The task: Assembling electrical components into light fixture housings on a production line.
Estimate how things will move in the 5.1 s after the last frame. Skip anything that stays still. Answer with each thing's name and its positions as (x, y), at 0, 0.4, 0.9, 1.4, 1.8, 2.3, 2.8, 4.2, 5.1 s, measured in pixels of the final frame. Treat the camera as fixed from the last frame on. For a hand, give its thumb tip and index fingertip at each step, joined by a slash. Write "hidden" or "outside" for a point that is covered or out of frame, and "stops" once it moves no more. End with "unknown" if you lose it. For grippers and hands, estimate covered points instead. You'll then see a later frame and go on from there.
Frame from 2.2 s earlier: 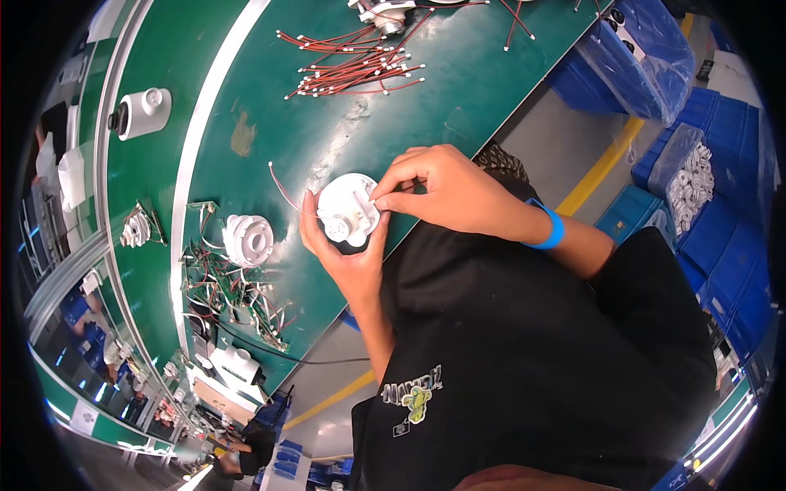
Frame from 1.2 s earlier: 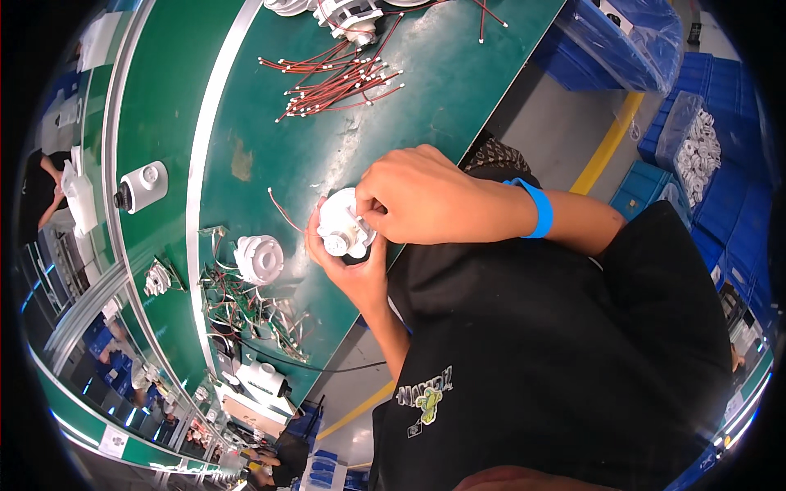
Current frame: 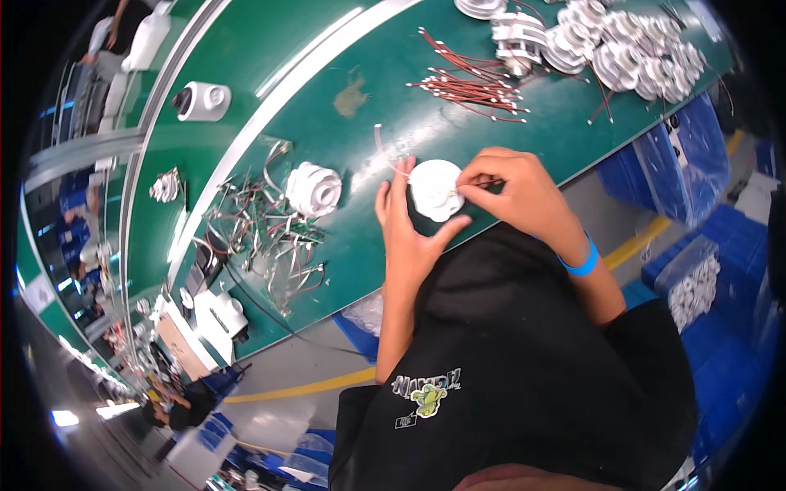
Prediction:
green circuit boards linked by wires: hidden hidden (258, 146) (244, 179) (227, 281) (371, 235) (386, 227) (390, 235) (421, 241)
red wire with white connectors: (479, 185) (535, 174) (535, 174) (535, 174) (535, 174) (535, 174) (535, 174) (512, 180) (438, 222)
left hand: (466, 216)/(406, 162) (274, 146)/(277, 105) (271, 143)/(268, 137) (230, 165)/(239, 147) (187, 316)/(183, 244) (336, 220)/(357, 193) (349, 221)/(382, 189) (340, 219)/(377, 184) (363, 227)/(422, 200)
right hand: (468, 193)/(468, 183) (400, 140)/(409, 108) (398, 133)/(390, 121) (386, 166)/(370, 161) (391, 171)/(379, 164) (393, 225)/(382, 218) (400, 220)/(389, 213) (548, 184)/(546, 161) (449, 231)/(441, 229)

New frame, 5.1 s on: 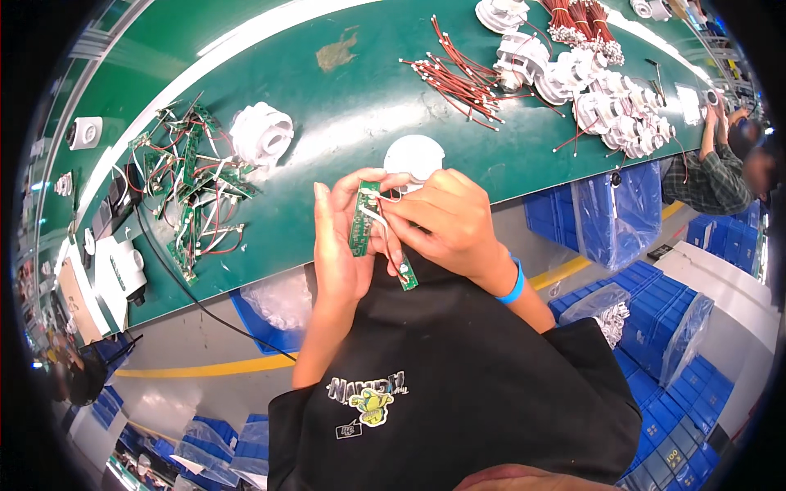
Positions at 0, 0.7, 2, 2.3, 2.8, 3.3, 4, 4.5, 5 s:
white round fixture housing: (414, 161) (414, 161) (486, 162) outside outside stops
white round fixture housing: (260, 133) (260, 133) (260, 133) (260, 133) (260, 133) (260, 133) (343, 161) (344, 140) (344, 140)
green circuit boards linked by wires: (365, 218) (367, 215) (506, 127) outside (189, 3) stops
left hand: (308, 186)/(377, 174) (329, 215)/(381, 174) (451, 220)/(437, 94) outside (247, 42)/(241, 36) (258, 214)/(230, 185) (366, 192)/(362, 171) (373, 206)/(370, 176) (383, 172)/(302, 123)
right hand: (398, 213)/(394, 207) (398, 213)/(399, 207) (517, 176)/(483, 145) (470, 158)/(470, 155) (461, 160)/(463, 152) (398, 58)/(404, 56) (396, 151)/(397, 145) (409, 157)/(408, 148) (401, 168)/(399, 155)

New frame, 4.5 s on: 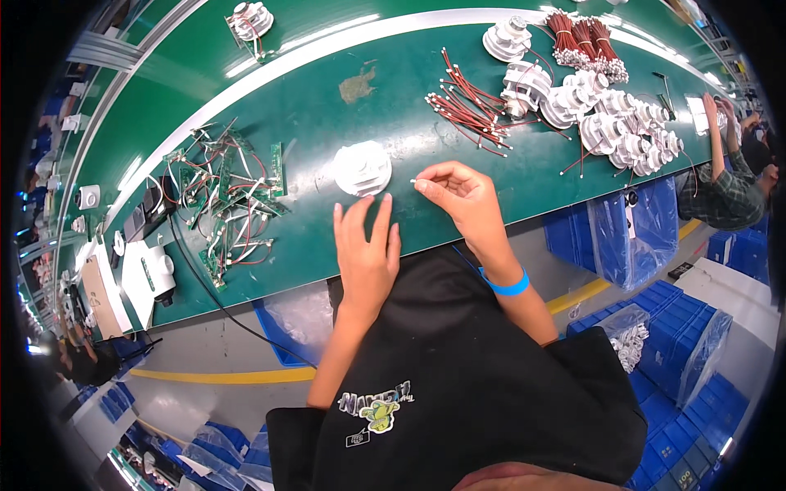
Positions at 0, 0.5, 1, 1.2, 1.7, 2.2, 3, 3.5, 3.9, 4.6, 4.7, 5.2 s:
white round fixture housing: (362, 168) (362, 168) (367, 175) (358, 176) (361, 178) (371, 202) (364, 204) (405, 191) stops
red wire with white connectors: (427, 183) (423, 184) (434, 194) (437, 190) (429, 192) (397, 209) (386, 210) (450, 193) (462, 202) (487, 219) stops
left hand: (392, 228)/(388, 200) (401, 196)/(327, 151) (364, 202)/(347, 151) (320, 199)/(313, 145) (390, 198)/(346, 144) (395, 229)/(377, 168) (394, 229)/(375, 171) (379, 222)/(354, 158) (232, 203)/(231, 191) (208, 129)/(203, 131) (193, 130)/(189, 133) (122, 145)/(116, 136)
right hand: (423, 183)/(423, 174) (417, 193)/(415, 181) (429, 196)/(429, 187) (440, 193)/(435, 189) (430, 196)/(431, 188) (400, 201)/(398, 205) (393, 211)/(393, 214) (435, 197)/(434, 190) (360, 182)/(344, 130) (388, 166)/(365, 135) (383, 169)/(363, 145) (382, 170)/(375, 163)

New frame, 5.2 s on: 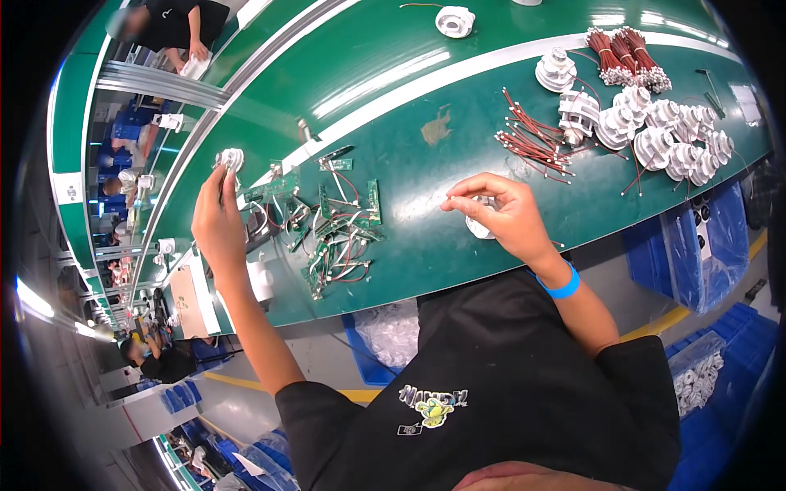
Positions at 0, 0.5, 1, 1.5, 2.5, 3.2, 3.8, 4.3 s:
green circuit boards linked by wires: hidden hidden (425, 194) (425, 194) (418, 223) (401, 223) (418, 229) (416, 227)
left hand: (231, 175)/(224, 167) (232, 190)/(226, 179) (346, 124)/(335, 111) (302, 181)/(287, 169) (414, 264)/(418, 222) (380, 229)/(379, 207) (406, 221)/(413, 200) (401, 227)/(412, 203)
right hand: (458, 201)/(453, 195) (452, 204)/(445, 195) (461, 209)/(453, 204) (479, 198)/(477, 190) (480, 199)/(478, 191) (443, 223)/(445, 214) (432, 225)/(431, 215) (436, 234)/(432, 223)

